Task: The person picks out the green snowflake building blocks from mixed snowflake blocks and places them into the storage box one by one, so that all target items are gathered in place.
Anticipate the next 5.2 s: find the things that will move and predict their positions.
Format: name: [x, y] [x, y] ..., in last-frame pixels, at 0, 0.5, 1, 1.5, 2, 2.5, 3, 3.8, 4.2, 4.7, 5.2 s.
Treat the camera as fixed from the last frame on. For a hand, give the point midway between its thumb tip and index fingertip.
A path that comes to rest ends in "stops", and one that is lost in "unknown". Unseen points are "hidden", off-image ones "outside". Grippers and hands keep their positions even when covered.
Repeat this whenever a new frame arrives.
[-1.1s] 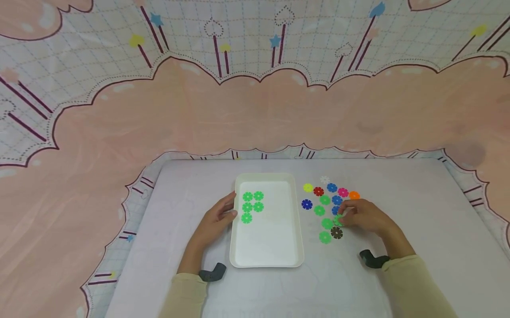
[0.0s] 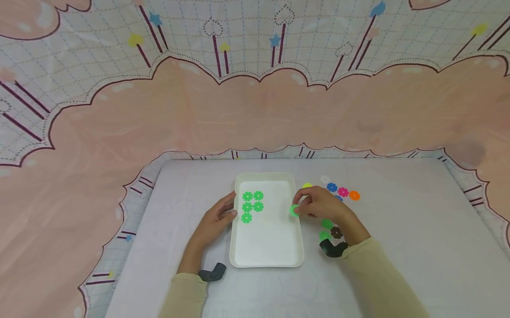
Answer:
green snowflake block: [294, 210] [274, 211] [261, 215] stops
right hand: [288, 209] [268, 208] [258, 213] [256, 217] [256, 217] [256, 216] [256, 217] [256, 217] [256, 215] [260, 206] [285, 200]

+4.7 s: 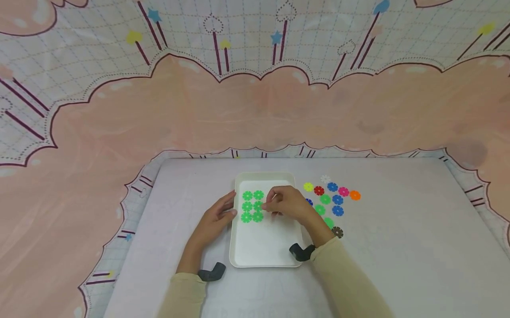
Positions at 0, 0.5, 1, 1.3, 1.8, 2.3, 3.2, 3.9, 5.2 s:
green snowflake block: [326, 236] [326, 236] [326, 236] [326, 236] [326, 236] [325, 236] [325, 227] [322, 222] [311, 210]
right hand: [260, 206] [285, 200] [305, 207] [310, 215] [315, 227] [316, 233] [318, 225] [318, 221] [303, 207]

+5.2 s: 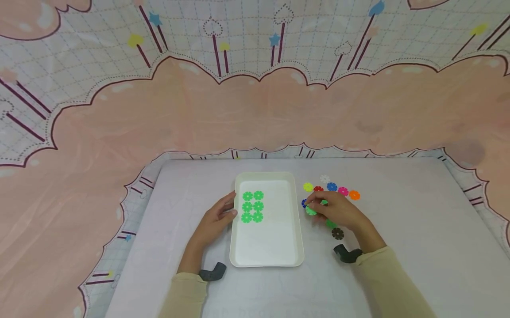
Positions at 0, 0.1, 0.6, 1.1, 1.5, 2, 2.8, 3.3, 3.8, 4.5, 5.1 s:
green snowflake block: [311, 210] [308, 209] [293, 207] [276, 212] [267, 215] [256, 221] [248, 229] stops
right hand: [302, 207] [300, 207] [287, 207] [270, 210] [261, 213] [251, 217] [244, 225] [244, 226] [244, 226] [244, 226] [244, 220]

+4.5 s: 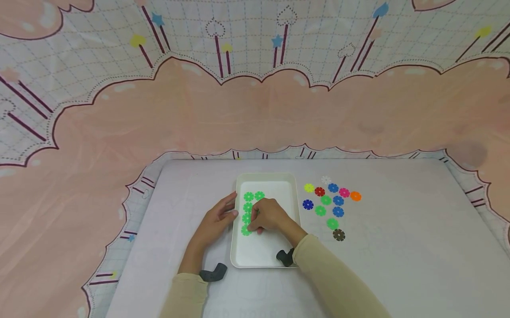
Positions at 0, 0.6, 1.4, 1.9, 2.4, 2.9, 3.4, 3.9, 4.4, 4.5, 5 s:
right hand: [245, 226] [245, 220] [291, 204] [312, 205] [324, 216] [326, 223] [326, 223] [327, 222] stops

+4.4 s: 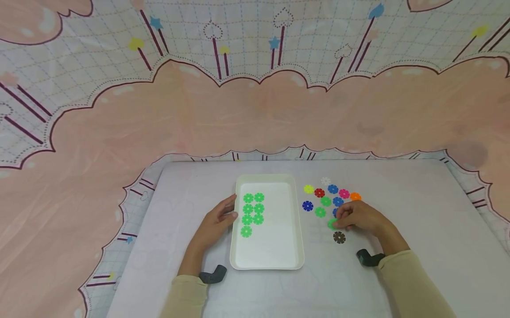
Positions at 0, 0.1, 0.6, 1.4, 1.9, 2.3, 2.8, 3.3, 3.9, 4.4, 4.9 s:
green snowflake block: [332, 223] [333, 223] [333, 221] [324, 217] [313, 211] [299, 209] [282, 211] [268, 217] [259, 225] [258, 230] [258, 232]
right hand: [328, 223] [328, 222] [329, 221] [320, 216] [309, 208] [294, 207] [276, 209] [263, 215] [255, 223] [255, 226] [255, 228]

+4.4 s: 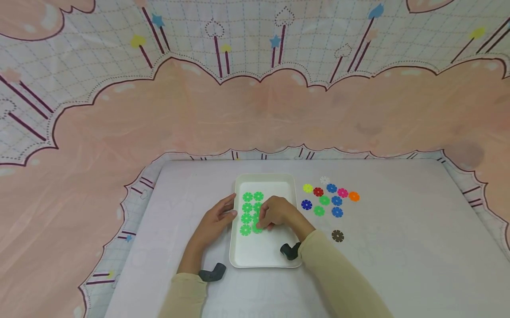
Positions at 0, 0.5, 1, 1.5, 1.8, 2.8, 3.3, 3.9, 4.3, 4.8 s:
right hand: [254, 224] [255, 226] [255, 227] [255, 228] [255, 227] [263, 206] [289, 198] [310, 198] [317, 199] [318, 198]

